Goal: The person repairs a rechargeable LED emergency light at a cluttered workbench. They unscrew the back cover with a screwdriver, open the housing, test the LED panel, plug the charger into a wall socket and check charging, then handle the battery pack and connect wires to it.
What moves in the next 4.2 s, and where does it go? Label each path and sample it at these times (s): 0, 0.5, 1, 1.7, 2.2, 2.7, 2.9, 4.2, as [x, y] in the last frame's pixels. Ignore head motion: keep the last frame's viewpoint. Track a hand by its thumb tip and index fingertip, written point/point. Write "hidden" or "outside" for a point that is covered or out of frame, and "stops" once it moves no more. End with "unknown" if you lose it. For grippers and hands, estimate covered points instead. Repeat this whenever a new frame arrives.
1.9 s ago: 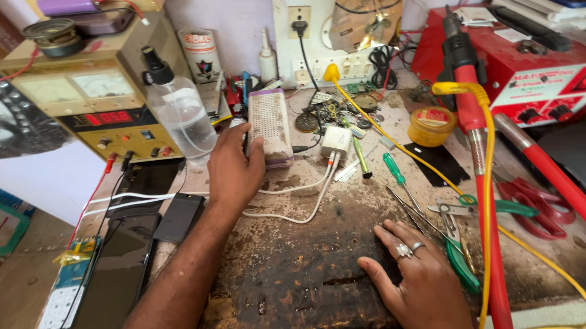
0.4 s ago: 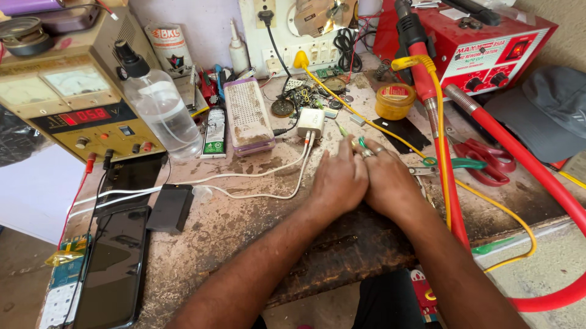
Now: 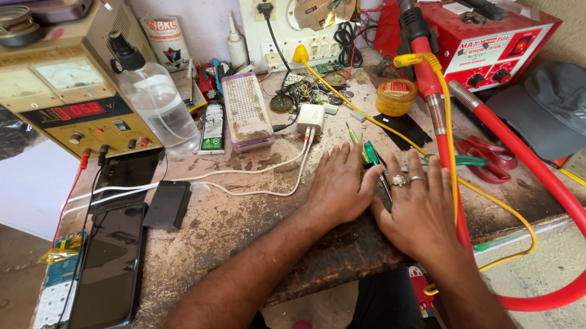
purple and white LED emergency light: [246, 110] [246, 110] [246, 110] [246, 110] [250, 108] [245, 99] [248, 91] [251, 115]
white charger with white cables: [310, 118] [310, 118] [310, 118] [310, 118] [312, 116] [304, 139] stops
black power cord with plug: [281, 57] [281, 57] [281, 57] [281, 57] [281, 57] [281, 57] [281, 57] [320, 89]
green-handled cutters: [449, 160] [417, 143] [409, 140] stops
metal tweezers: [385, 185] hidden hidden hidden hidden hidden hidden [379, 170]
left hand: [379, 168]/[357, 139] [394, 177]/[366, 140] [374, 149]/[356, 122] [245, 110]/[223, 96] [264, 123]/[227, 112] [272, 120]/[226, 103] [241, 108]/[224, 103] [261, 120]/[251, 112]
right hand: [373, 196]/[394, 151] [370, 179]/[377, 140] [362, 193]/[358, 160] [344, 150]/[348, 132] [308, 127]/[323, 109] [303, 127]/[318, 112] [295, 119]/[305, 111] [284, 124]/[281, 119]

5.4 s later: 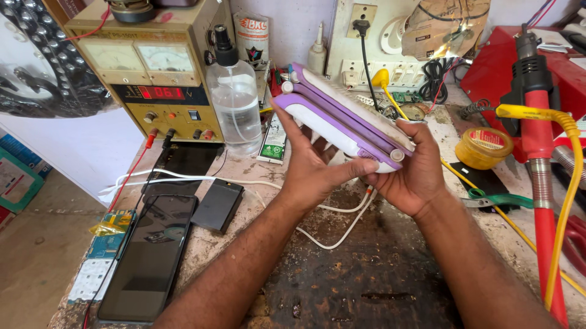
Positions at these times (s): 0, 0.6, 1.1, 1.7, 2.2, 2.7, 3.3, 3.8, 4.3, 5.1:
black power cord with plug: [368, 78] [368, 78] [368, 78] [368, 78] [368, 78] [368, 78] [361, 25] stops
left hand: [365, 160]/[278, 102] [326, 125]/[276, 116] [342, 134]/[287, 121] [342, 135]/[290, 124] [335, 129]/[282, 123] [330, 125]/[279, 120] [330, 125]/[280, 121] [329, 125]/[279, 122] stops
right hand: [402, 120]/[365, 127] [384, 122]/[381, 120] [389, 119]/[387, 116] [390, 118]/[378, 124] [417, 109]/[397, 117] [357, 56]/[375, 38] [359, 39]/[371, 45] [361, 42]/[374, 51] [357, 36]/[369, 43] [359, 46]/[372, 47]

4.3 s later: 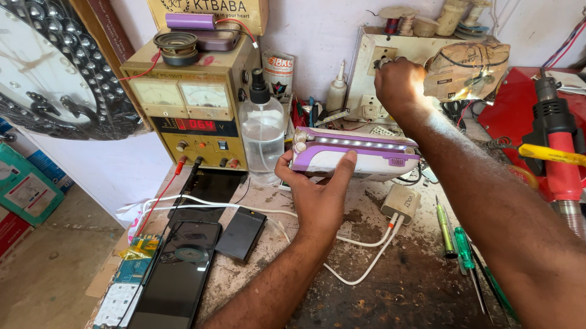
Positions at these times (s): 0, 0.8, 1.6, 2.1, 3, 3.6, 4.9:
black power cord with plug: [379, 64] [381, 67] [385, 79] [381, 66] [386, 86] [382, 67] [389, 103]
right hand: [374, 71]/[385, 77] [375, 80]/[388, 81] [374, 86]/[384, 73] [378, 78]/[383, 75] [377, 87]/[386, 68] [381, 90]/[386, 69] [382, 67]/[378, 82]

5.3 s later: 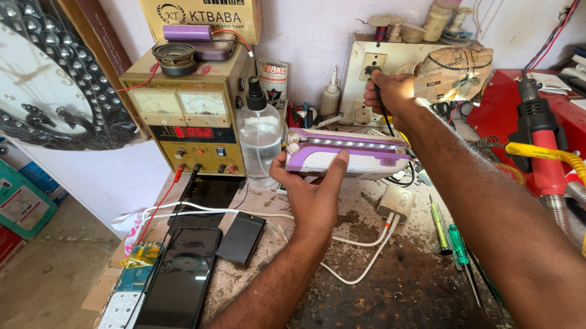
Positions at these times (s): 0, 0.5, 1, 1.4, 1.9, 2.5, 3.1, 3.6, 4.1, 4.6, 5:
purple and white LED emergency light: [347, 153] [348, 153] [346, 153] [346, 153] [356, 150] [366, 154] stops
left hand: [340, 157]/[289, 150] [340, 157]/[289, 151] [339, 157]/[288, 151] [339, 157]/[290, 150] [344, 158]/[295, 142] [362, 165]/[306, 139] [367, 169]/[309, 146] stops
right hand: [374, 72]/[370, 88] [374, 71]/[370, 90] [375, 74]/[370, 94] [400, 98]/[395, 107] [419, 168]/[398, 164] [413, 175]/[397, 168] stops

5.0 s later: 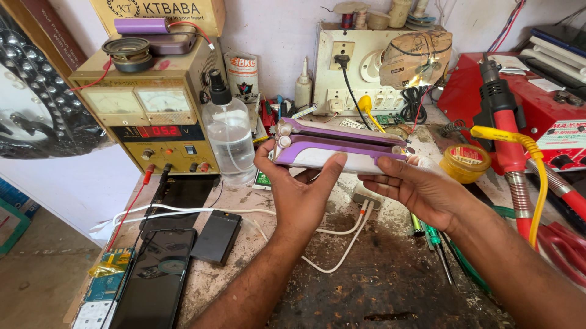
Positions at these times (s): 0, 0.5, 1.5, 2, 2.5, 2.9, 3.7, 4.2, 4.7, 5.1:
purple and white LED emergency light: [341, 147] [339, 154] [327, 167] [317, 170] [315, 165] [317, 167] [314, 165] [303, 166] stops
black power cord with plug: [352, 94] [352, 94] [352, 94] [352, 94] [352, 94] [352, 94] [352, 94] [378, 134] [378, 136] [374, 133]
left hand: [337, 159]/[282, 138] [292, 136]/[282, 137] [313, 156]/[279, 142] [307, 160]/[282, 142] [325, 170]/[276, 145] [325, 170]/[282, 135] [347, 201]/[276, 141] [322, 210]/[285, 144] [330, 193]/[275, 144] [329, 192]/[281, 140]
right hand: [385, 163]/[372, 158] [371, 177]/[375, 133] [343, 217]/[375, 164] [335, 216]/[352, 170] [334, 213]/[347, 169] [355, 214]/[370, 188] [360, 223]/[364, 201] [383, 191]/[386, 183] [384, 181]/[382, 171] [367, 175]/[370, 168]

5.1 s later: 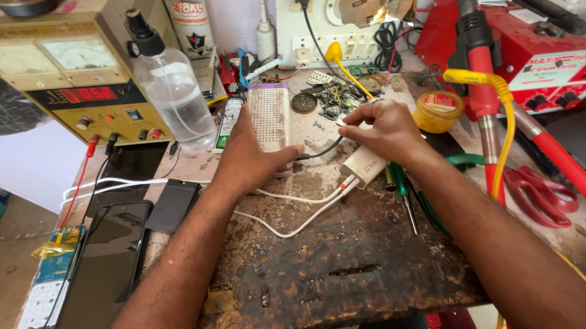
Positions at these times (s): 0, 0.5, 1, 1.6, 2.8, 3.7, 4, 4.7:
white charger with white cables: [363, 166] [363, 166] [378, 152] outside [243, 81] stops
clear spray bottle with black nozzle: [170, 90] [170, 90] [170, 90] [170, 90] [170, 90] [190, 82] [194, 84] [181, 91]
left hand: [300, 152]/[247, 100] [300, 124]/[277, 95] [344, 208]/[332, 163] [187, 149]/[181, 131] [217, 95]/[154, 52] [210, 93]/[170, 58] [209, 95]/[171, 58] [252, 223]/[239, 187]
right hand: [342, 132]/[345, 125] [392, 160]/[395, 139] [368, 184]/[386, 138] [325, 26]/outside [208, 26]/[208, 16] [173, 23]/[169, 9] [168, 23]/[169, 12] [362, 164]/[361, 152]

